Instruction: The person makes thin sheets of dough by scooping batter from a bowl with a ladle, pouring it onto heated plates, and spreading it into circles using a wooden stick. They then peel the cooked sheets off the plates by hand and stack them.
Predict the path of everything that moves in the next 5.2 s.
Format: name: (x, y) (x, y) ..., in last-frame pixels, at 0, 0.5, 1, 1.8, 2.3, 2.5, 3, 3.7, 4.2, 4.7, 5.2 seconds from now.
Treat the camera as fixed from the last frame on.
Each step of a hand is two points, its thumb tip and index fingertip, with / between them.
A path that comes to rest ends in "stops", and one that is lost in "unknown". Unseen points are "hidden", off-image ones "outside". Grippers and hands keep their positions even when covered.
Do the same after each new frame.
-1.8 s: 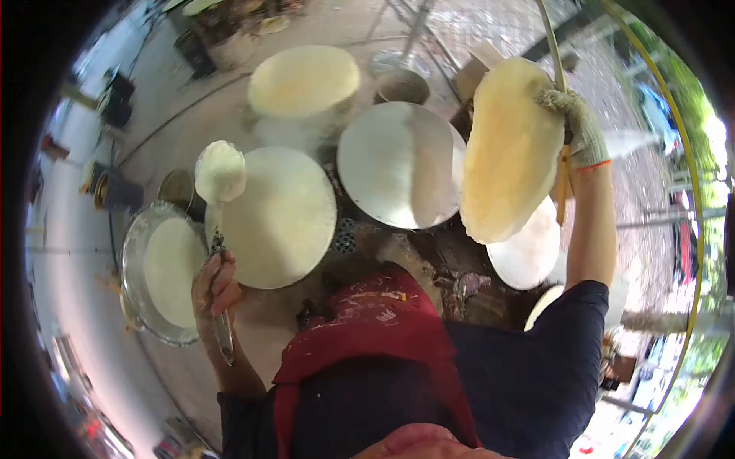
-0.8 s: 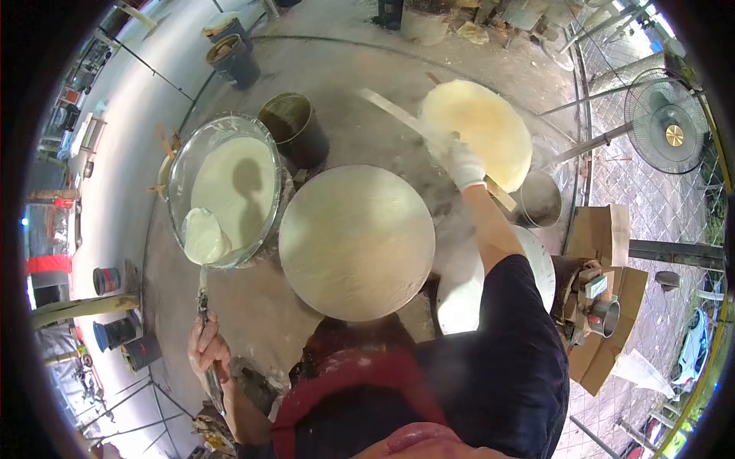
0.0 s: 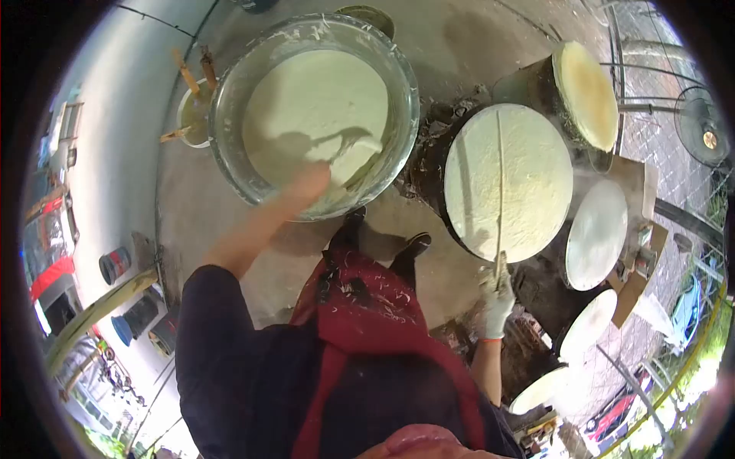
metal ladle: (342, 158) (325, 191) (288, 306) (348, 187) (630, 314) (639, 300) (644, 236) (618, 230) (604, 246) (601, 259) (588, 257)
long wooden stick: (501, 218) (407, 260) (362, 320) (494, 290) (571, 326) (596, 317) (601, 286) (608, 275) (608, 259) (620, 258) (620, 248)
left hand: (320, 177)/(321, 171) (318, 204)/(315, 216) (274, 307)/(289, 321) (340, 208)/(349, 226) (626, 315)/(619, 323) (637, 304)/(629, 307) (632, 252)/(630, 246) (608, 250)/(601, 254) (597, 265)/(590, 268) (595, 275)/(590, 282) (583, 270)/(579, 276)
right hand: (486, 277)/(499, 261) (413, 309)/(422, 292) (379, 367)/(382, 354) (472, 336)/(483, 320) (561, 343)/(564, 333) (586, 336)/(589, 325) (599, 295)/(596, 287) (605, 285)/(599, 280) (605, 279)/(602, 272) (618, 275)/(618, 265) (620, 265)/(619, 255)

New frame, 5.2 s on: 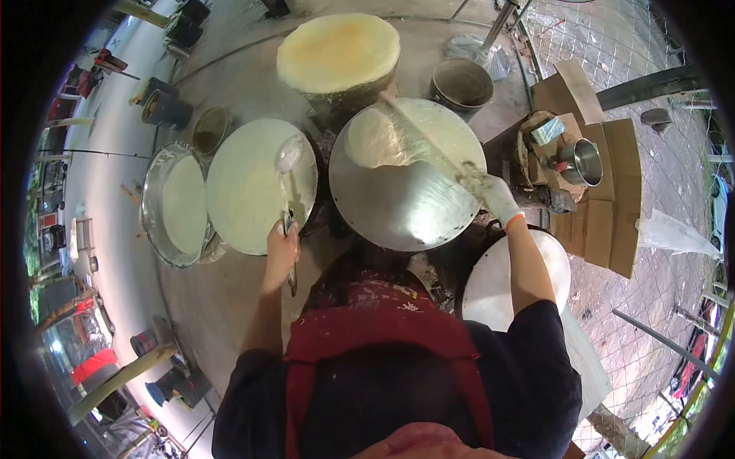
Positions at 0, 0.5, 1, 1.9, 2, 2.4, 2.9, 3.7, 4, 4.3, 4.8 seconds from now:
metal ladle: (286, 207) (325, 163) (338, 234) (227, 236) (234, 240) (273, 264) (277, 269) (314, 254) (378, 180) (393, 185) (353, 211)
long wooden stick: (450, 163) (428, 170) (424, 243) (393, 234) (409, 234) (442, 231) (474, 186) (446, 260) (444, 254) (416, 262) (373, 248)
left hand: (295, 224)/(295, 232) (314, 190)/(308, 189) (311, 263)/(306, 261) (235, 259)/(235, 268) (242, 263)/(242, 273) (283, 288)/(283, 297) (288, 296)/(288, 305) (322, 280)/(319, 289) (380, 193)/(370, 201) (386, 199)/(380, 204) (349, 211)/(348, 218)
right hand: (467, 186)/(463, 174) (456, 189)/(446, 179) (427, 267)/(417, 262) (385, 262)/(392, 272) (394, 260)/(400, 268) (439, 259)/(441, 263) (481, 203)/(496, 195) (445, 278)/(446, 268) (443, 280)/(444, 267) (404, 291)/(410, 280) (362, 279)/(367, 269)

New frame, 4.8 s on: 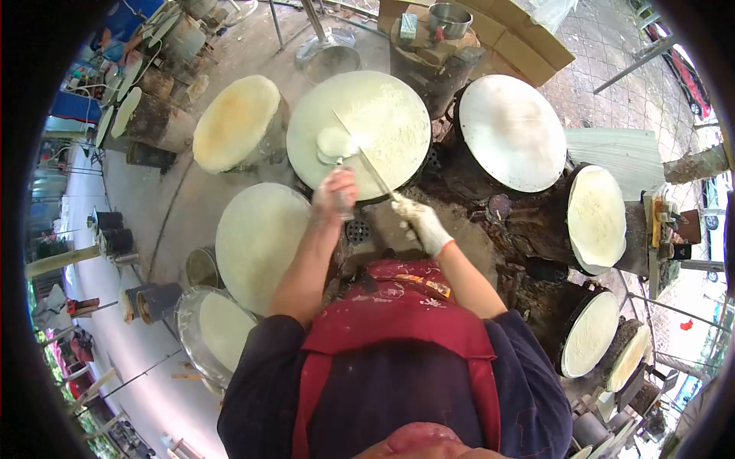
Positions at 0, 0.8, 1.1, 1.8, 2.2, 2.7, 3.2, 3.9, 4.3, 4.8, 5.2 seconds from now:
metal ladle: (339, 164) (554, 122) (526, 84) (454, 97) (464, 115) (466, 135) (465, 109) (502, 167) (410, 137) (436, 159) (479, 174)
long wooden stick: (381, 181) (560, 166) (554, 164) (554, 150) (553, 141) (544, 142) (550, 141) (557, 176) (491, 166) (527, 177) (550, 179)
left hand: (337, 168)/(341, 171) (558, 129)/(554, 135) (530, 105)/(522, 102) (462, 115)/(458, 125) (475, 133)/(472, 145) (478, 152)/(477, 162) (469, 127)/(460, 129) (489, 193)/(481, 191) (418, 165)/(415, 173) (446, 187)/(444, 197) (488, 202)/(487, 213)
right hand: (397, 209)/(394, 203) (560, 187)/(563, 183) (552, 172)/(547, 173) (558, 164)/(552, 162) (559, 156)/(555, 155) (558, 152)/(550, 150) (569, 148)/(561, 145) (562, 191)/(554, 194) (486, 174)/(486, 181) (528, 197)/(524, 203) (555, 204)/(554, 211)

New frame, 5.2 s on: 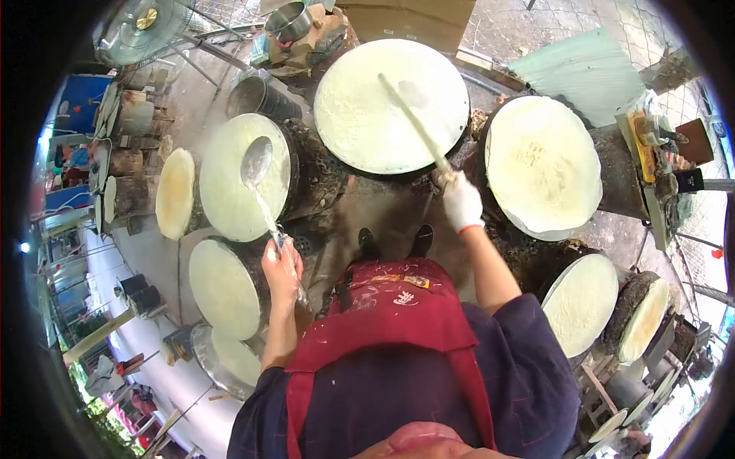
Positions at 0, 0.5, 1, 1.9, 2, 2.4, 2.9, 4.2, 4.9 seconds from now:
metal ladle: (266, 215) (278, 202) (267, 197) (373, 85) (378, 91) (345, 135) (328, 134) (495, 144) (585, 271)
long wooden stick: (432, 147) (448, 108) (467, 133) (445, 158) (461, 175) (420, 157) (371, 169) (643, 225) (581, 367)
thin round dough sheet: (542, 166) (542, 166) (542, 166) (542, 166) (542, 166) (542, 166) (542, 166) (571, 179) (576, 311)
left hand: (288, 236)/(291, 246) (298, 225)/(300, 232) (287, 219)/(292, 225) (379, 96)/(374, 103) (382, 106)/(378, 112) (351, 147)/(347, 153) (328, 132)/(335, 141) (464, 144)/(483, 162) (570, 268)/(575, 287)
right hand: (445, 176)/(452, 183) (458, 127)/(473, 115) (464, 152)/(470, 136) (463, 186)/(456, 177) (456, 200)/(457, 189) (433, 179)/(428, 176) (378, 203)/(375, 199) (621, 232)/(638, 237) (572, 361)/(574, 359)

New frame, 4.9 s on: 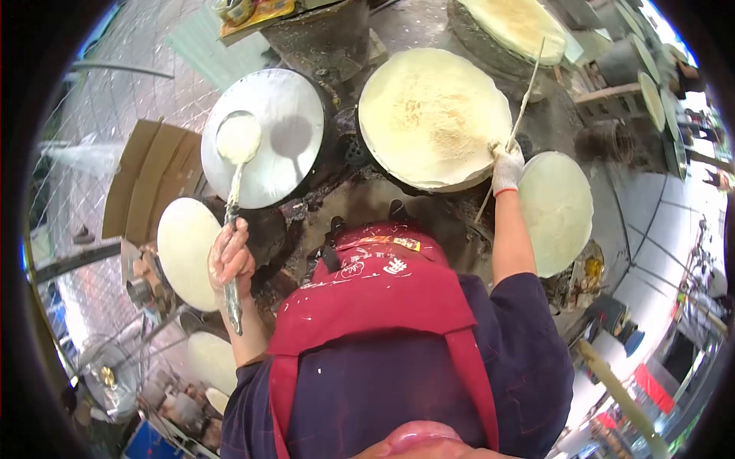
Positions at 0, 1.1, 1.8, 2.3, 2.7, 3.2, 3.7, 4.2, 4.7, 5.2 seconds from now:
metal ladle: (234, 201) (215, 214) (267, 227) (287, 294) (335, 428) (391, 449) (393, 429) (416, 457) outside (352, 452)
long wooden stick: (513, 132) (367, 102) outside (561, 47) (478, 109) (365, 418) (380, 418) (419, 426) (372, 431) (363, 373)
thin round dough sheet: (435, 118) (436, 101) outside (511, 15) stops
left hand: (222, 229)/(239, 223) (212, 240)/(225, 239) (260, 264)/(278, 242) (290, 331)/(302, 308) (350, 435)/(351, 430) (401, 447)/(404, 445) (398, 429)/(404, 427) (417, 457)/(415, 457) outside (356, 457)/(363, 454)
right hand: (496, 144)/(498, 138) (394, 116)/(393, 99) outside (550, 42)/(556, 46) (464, 105)/(470, 83) (390, 415)/(376, 415) (402, 419)/(388, 414) (435, 420)/(427, 417) (400, 424)/(384, 420) (397, 379)/(386, 364)

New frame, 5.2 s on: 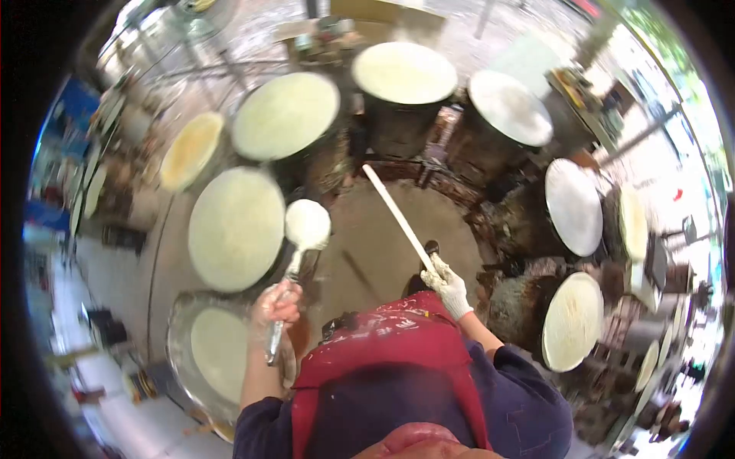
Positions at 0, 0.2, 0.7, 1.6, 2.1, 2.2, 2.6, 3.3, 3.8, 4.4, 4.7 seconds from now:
metal ladle: (293, 270) (424, 183) (546, 95) (492, 57) (470, 55) (469, 55) (472, 62) (466, 71) (475, 71) (489, 86) (448, 50)
long wooden stick: (413, 239) (497, 217) (561, 150) (526, 111) (538, 113) (550, 121) (550, 115) (531, 107) (539, 105) (527, 116) (472, 101)
left hand: (282, 281)/(296, 290) (408, 188)/(425, 200) (546, 94)/(544, 103) (490, 65)/(489, 65) (473, 61)/(470, 67) (473, 62)/(470, 68) (476, 71)/(475, 76) (470, 79)/(470, 82) (473, 80)/(467, 79) (475, 91)/(473, 91) (446, 59)/(446, 61)
right hand: (430, 275)/(435, 258) (497, 248)/(501, 239) (556, 160)/(561, 161) (525, 117)/(522, 118) (541, 121)/(540, 122) (549, 126)/(548, 126) (550, 119)/(548, 122) (542, 116)/(539, 116) (547, 116)/(542, 117) (526, 119)/(519, 123) (469, 102)/(467, 108)

